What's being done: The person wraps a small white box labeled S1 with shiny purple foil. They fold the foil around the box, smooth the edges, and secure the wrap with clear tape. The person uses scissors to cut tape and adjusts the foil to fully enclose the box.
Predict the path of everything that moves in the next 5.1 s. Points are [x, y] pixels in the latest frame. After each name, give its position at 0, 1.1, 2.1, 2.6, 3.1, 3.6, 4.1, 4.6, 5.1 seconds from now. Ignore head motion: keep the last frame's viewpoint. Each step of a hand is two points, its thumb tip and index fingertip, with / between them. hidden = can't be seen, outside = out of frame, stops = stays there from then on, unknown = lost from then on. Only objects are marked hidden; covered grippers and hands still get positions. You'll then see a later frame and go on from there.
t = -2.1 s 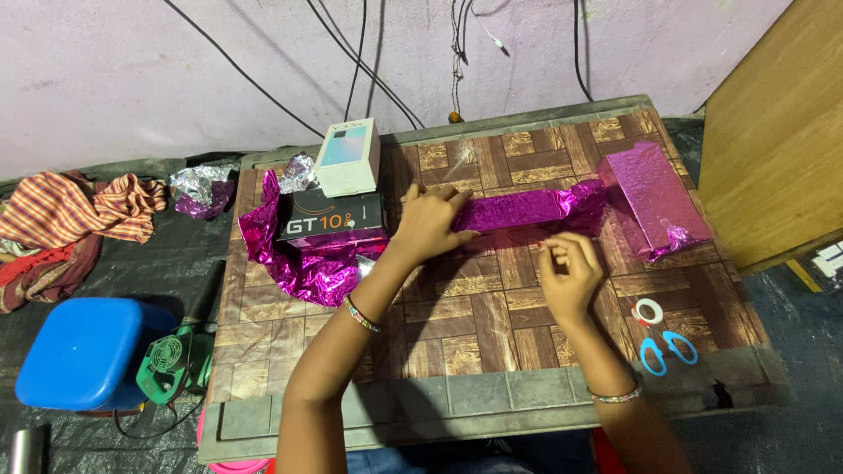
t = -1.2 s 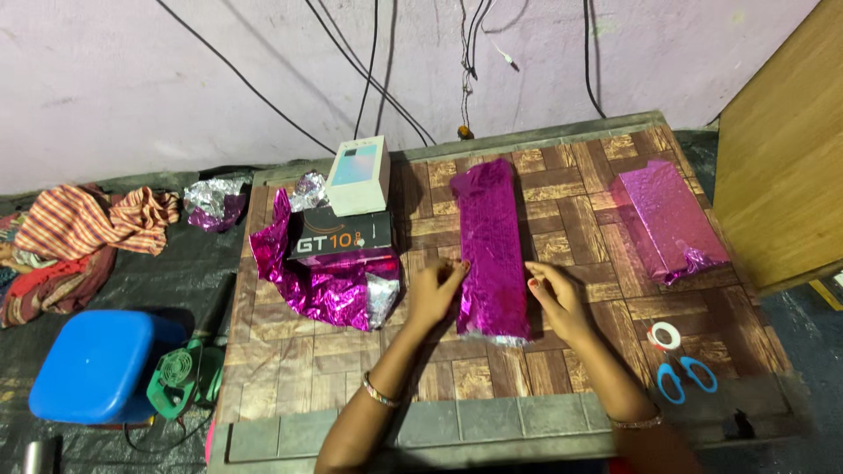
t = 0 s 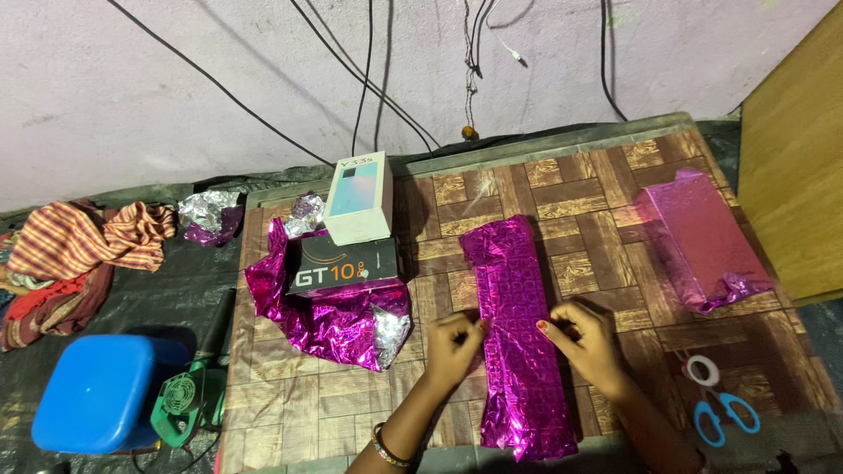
long box wrapped in shiny purple foil: [516, 336] [523, 318] [523, 324] [522, 353] [524, 364] [528, 368] [536, 376] stops
left hand: [481, 319]/[478, 341] [472, 282]/[473, 259] [486, 301]/[470, 262] [480, 317]/[479, 298] [481, 324]/[484, 312] [482, 328]/[482, 318] [485, 335]/[486, 327] [483, 347]/[489, 338] [482, 349]/[488, 340]
right hand: [543, 323]/[547, 325] [544, 279]/[553, 258] [551, 297]/[571, 253] [561, 325]/[579, 287] [616, 324]/[627, 320] [614, 373]/[640, 347] [576, 380]/[587, 381] [593, 388]/[633, 373] [591, 367]/[636, 333]

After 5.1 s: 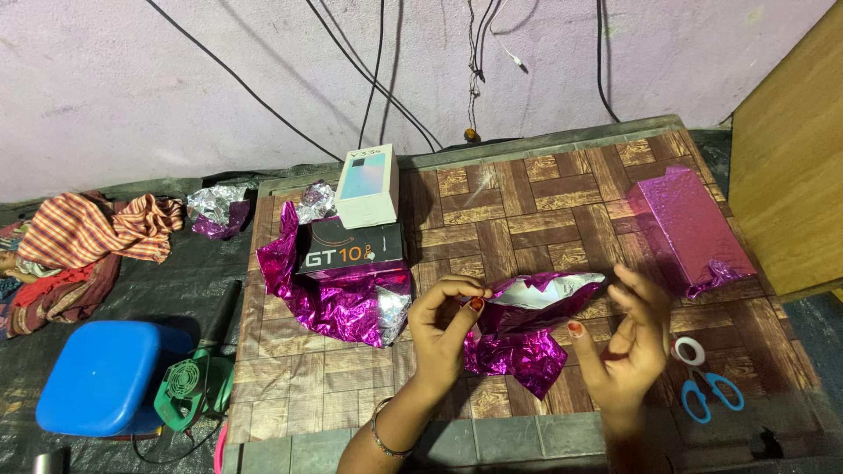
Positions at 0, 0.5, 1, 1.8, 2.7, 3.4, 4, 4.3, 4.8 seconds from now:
long box wrapped in shiny purple foil: [523, 329] [522, 328] [516, 311] [544, 286] [571, 273] [578, 272] [580, 290] [573, 313] [545, 345]
left hand: [475, 306]/[481, 296] [480, 306]/[480, 296] [454, 267]/[449, 242] [456, 275]/[464, 260] [467, 338]/[457, 314] [444, 330]/[445, 315] [424, 320]/[420, 305] [414, 315]/[411, 304] [423, 316]/[419, 304]
right hand: [574, 321]/[614, 288] [561, 320]/[615, 274] [528, 328]/[544, 273] [581, 280]/[558, 268] [590, 290]/[579, 269] [597, 290]/[585, 268] [549, 330]/[569, 304] [537, 331]/[553, 308] [542, 343]/[555, 323]

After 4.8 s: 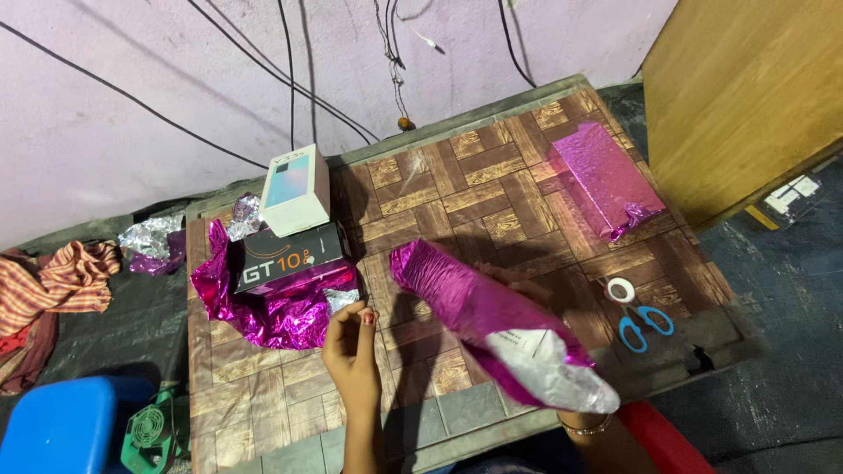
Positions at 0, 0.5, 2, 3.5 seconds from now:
long box wrapped in shiny purple foil: [490, 320] [473, 330] [460, 333] [465, 291]
left hand: [370, 316]/[364, 305] [399, 407]/[391, 410] [390, 392]/[370, 402] [417, 349]/[388, 293]

